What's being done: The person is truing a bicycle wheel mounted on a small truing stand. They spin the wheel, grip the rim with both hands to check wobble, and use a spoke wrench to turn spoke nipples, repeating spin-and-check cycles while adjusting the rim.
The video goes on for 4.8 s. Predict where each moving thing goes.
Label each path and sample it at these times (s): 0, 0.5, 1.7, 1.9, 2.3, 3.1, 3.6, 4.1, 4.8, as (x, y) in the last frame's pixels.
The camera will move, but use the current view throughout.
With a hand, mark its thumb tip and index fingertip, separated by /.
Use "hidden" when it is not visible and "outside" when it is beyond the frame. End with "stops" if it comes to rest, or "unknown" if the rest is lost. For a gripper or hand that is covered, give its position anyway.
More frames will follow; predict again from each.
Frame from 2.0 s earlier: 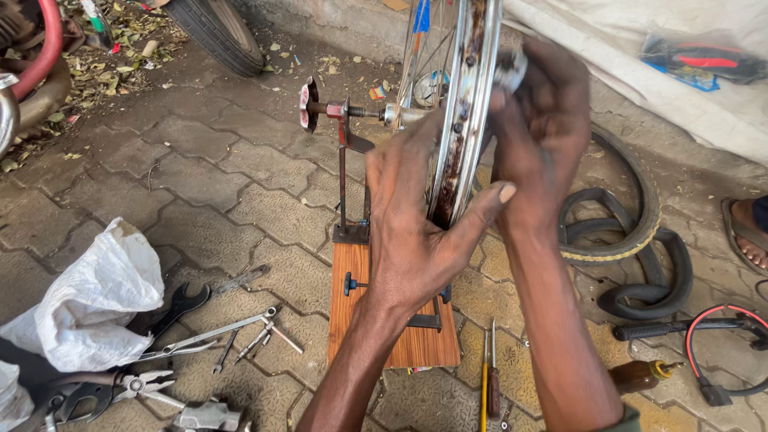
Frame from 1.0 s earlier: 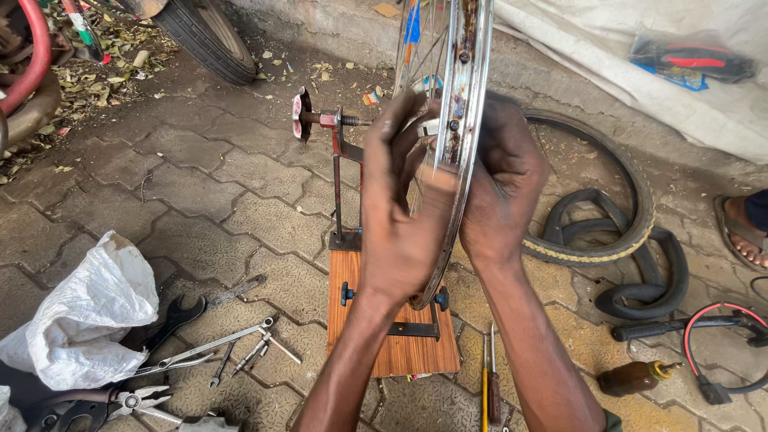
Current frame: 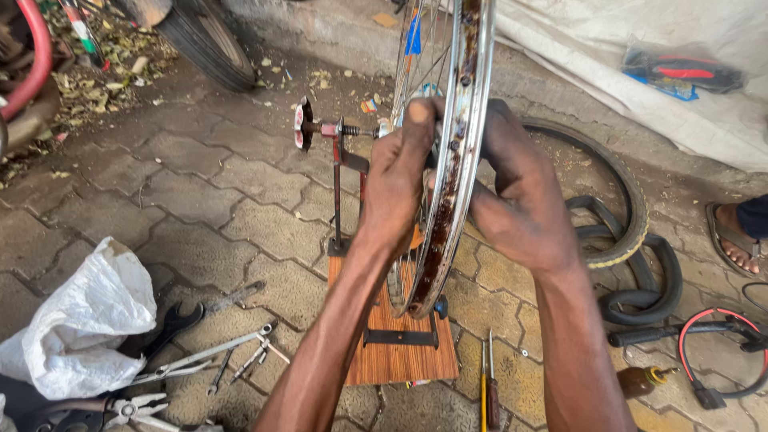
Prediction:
chrome spoked bicycle wheel: (446, 146) (446, 145) (451, 135) (452, 144) (451, 149) (443, 148) (444, 147) (444, 154) (445, 163)
left hand: (417, 121)/(450, 154) (452, 257)/(419, 209) (485, 188)/(436, 107) (437, 166)/(422, 116) (418, 115)/(446, 154) (398, 114)/(440, 142) (392, 120)/(433, 129) (414, 123)/(442, 125) (416, 122)/(450, 125)
right hand: (451, 172)/(435, 126) (427, 137)/(455, 111) (474, 159)/(477, 123) (458, 148)/(467, 131) (446, 161)/(461, 115) (426, 135)/(464, 136) (419, 127)/(452, 133) (429, 132)/(463, 124) (433, 152)/(471, 128)

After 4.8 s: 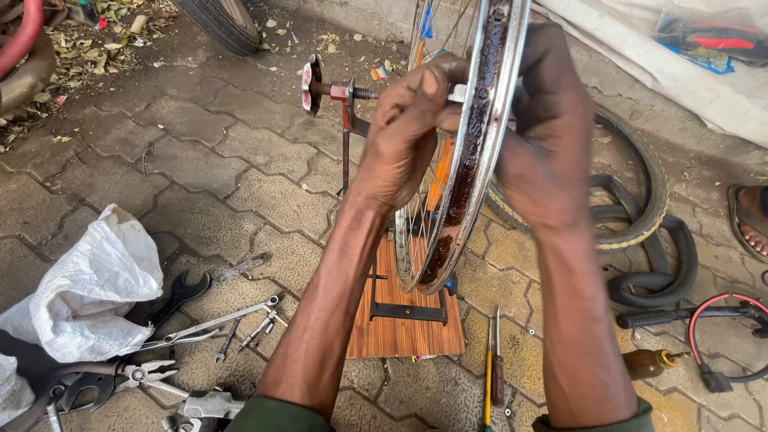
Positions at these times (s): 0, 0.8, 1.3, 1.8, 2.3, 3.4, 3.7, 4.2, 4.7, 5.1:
chrome spoked bicycle wheel: (466, 132) (469, 125) (471, 111) (477, 109) (478, 109) (470, 122) (463, 129) (461, 120) (465, 120) (471, 115)
round silver spoke wrench: (458, 94) (471, 32) (461, 23) (457, 58) (453, 94) hidden hidden hidden hidden (509, 84)
left hand: (436, 85)/(471, 91) (486, 212)/(453, 144) (480, 198)/(452, 123) (513, 154)/(461, 50) (513, 149)/(431, 56) (434, 74)/(468, 120) (451, 63)/(481, 103) (430, 144)/(412, 81) (493, 204)/(455, 153) (508, 183)/(450, 89)
right hand: (453, 119)/(496, 93) (453, 60)/(471, 3) (467, 36)/(482, 8) (487, 103)/(490, 66) (478, 102)/(488, 57) (477, 103)/(490, 118) (473, 123)/(483, 134) (475, 75)/(477, 51) (484, 62)/(490, 62) (509, 94)/(524, 55)

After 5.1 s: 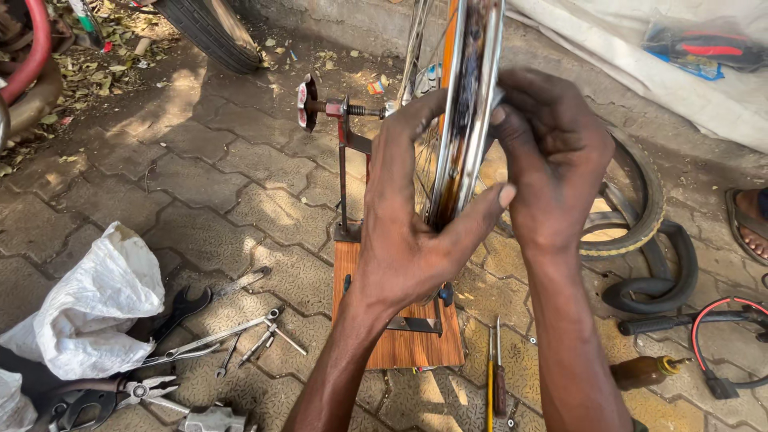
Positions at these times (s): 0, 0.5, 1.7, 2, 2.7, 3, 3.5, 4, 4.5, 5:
round silver spoke wrench: (496, 98) hidden hidden (443, 88) (444, 88) (444, 88) (441, 55) (439, 107) (444, 120) (441, 123)
left hand: (497, 194)/(437, 105) (481, 195)/(433, 104) (489, 188)/(394, 88) (479, 172)/(418, 87) (430, 68)/(456, 129) (424, 91)/(439, 85) (469, 210)/(431, 145) (503, 162)/(443, 70) (499, 169)/(445, 78) (427, 107)/(470, 126)
right hand: (496, 108)/(509, 71) (482, 103)/(491, 77) (421, 80)/(484, 108) (470, 100)/(483, 93) (465, 129)/(469, 127) (465, 115)/(477, 103) (446, 83)/(473, 79) (456, 132)/(453, 95) (468, 102)/(468, 93) (461, 142)/(456, 89)

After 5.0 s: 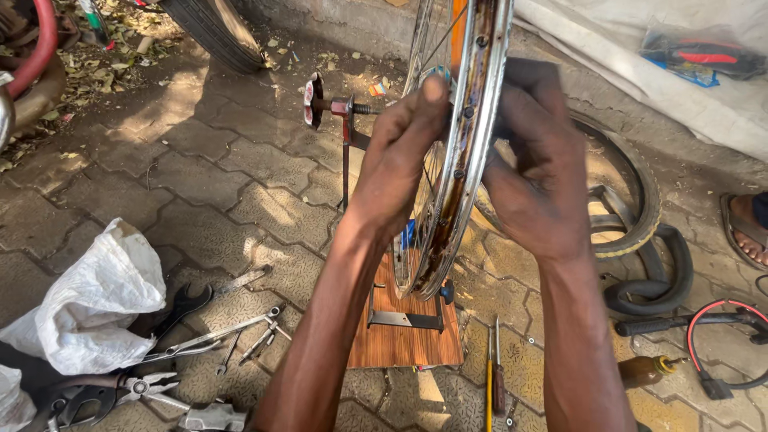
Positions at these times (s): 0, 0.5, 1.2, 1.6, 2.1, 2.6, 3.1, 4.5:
chrome spoked bicycle wheel: (458, 134) (458, 138) (454, 146) (451, 149) (454, 119) (457, 111) (449, 128) (461, 128)
round silver spoke wrench: (446, 122) (444, 125) (468, 130) (482, 133) (466, 122) (450, 110) (434, 99) hidden
left hand: (433, 106)/(474, 126) (417, 116)/(453, 111) (481, 236)/(441, 195) (486, 210)/(424, 128) (490, 198)/(434, 113) (495, 181)/(442, 90) (384, 121)/(416, 93) (441, 89)/(483, 85)
right hand: (466, 141)/(462, 89) (422, 136)/(467, 120) (462, 140)/(469, 138) (483, 135)/(491, 98) (486, 130)/(488, 105) (461, 107)/(448, 84) (431, 114)/(460, 106) (446, 138)/(459, 84)

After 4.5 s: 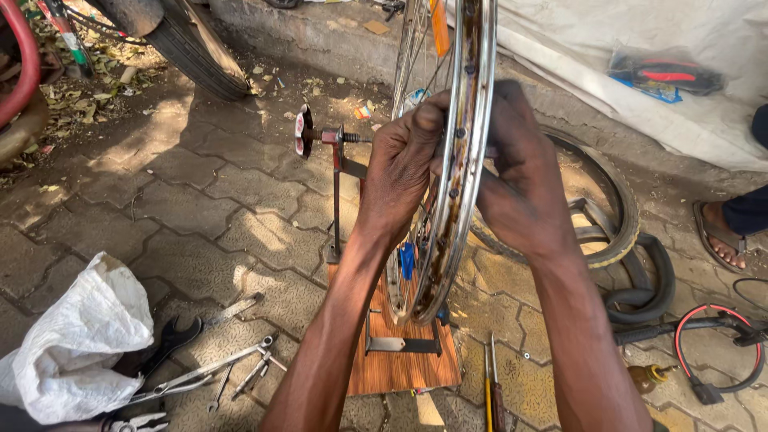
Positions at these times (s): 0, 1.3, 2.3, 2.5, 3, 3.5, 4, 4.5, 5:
chrome spoked bicycle wheel: (449, 154) (452, 151) (448, 157) (440, 157) (440, 153) (447, 153) (446, 155) (438, 157) (428, 160)
round silver spoke wrench: hidden hidden (436, 143) (432, 146) (423, 155) (430, 157) hidden hidden hidden
left hand: (428, 118)/(467, 112) (490, 205)/(434, 126) (416, 140)/(457, 155) (420, 125)/(451, 170) (400, 141)/(439, 135) (365, 168)/(411, 145) (470, 236)/(429, 188) (443, 187)/(429, 151) (427, 170)/(423, 146)
right hand: (435, 165)/(446, 114) (472, 174)/(467, 148) (455, 167)/(456, 133) (447, 181)/(440, 127) (418, 170)/(456, 158) (413, 175)/(452, 137) (442, 142)/(460, 143) (751, 220)/outside outside

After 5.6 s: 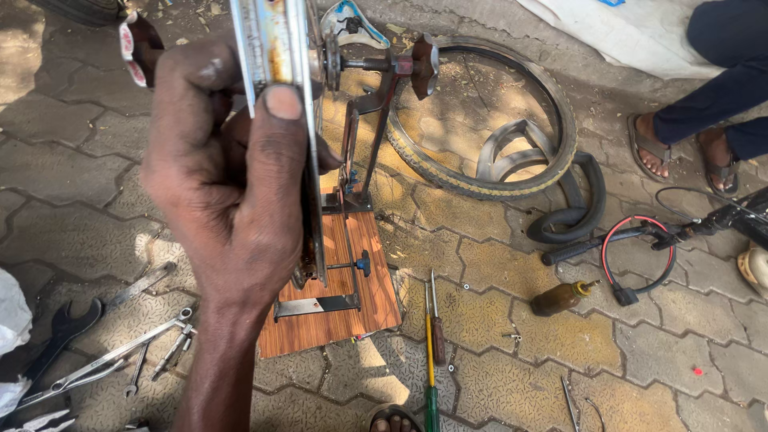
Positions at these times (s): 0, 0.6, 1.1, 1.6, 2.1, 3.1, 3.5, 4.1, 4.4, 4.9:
chrome spoked bicycle wheel: (288, 96) (301, 97) (314, 100) (301, 85) (316, 59) (310, 29) (330, 68) (328, 76) (313, 66) (337, 47)
round silver spoke wrench: hidden hidden hidden (462, 170) (429, 77) (394, 74) hidden hidden hidden hidden
left hand: (278, 92)/(269, 77) (293, 94)/(287, 78) (305, 97)/(302, 57) (250, 76)/outside outside (383, 149)/(304, 43) (388, 135)/(289, 11) (366, 103)/outside (356, 105)/outside (369, 105)/outside
right hand: (717, 259)/outside (688, 271)/(728, 245) (622, 279)/(635, 245) (454, 205)/(460, 154) (425, 127)/(404, 53) (375, 114)/(401, 46) (363, 101)/(375, 37) (355, 55)/(348, 9) (334, 34)/outside (357, 50)/outside

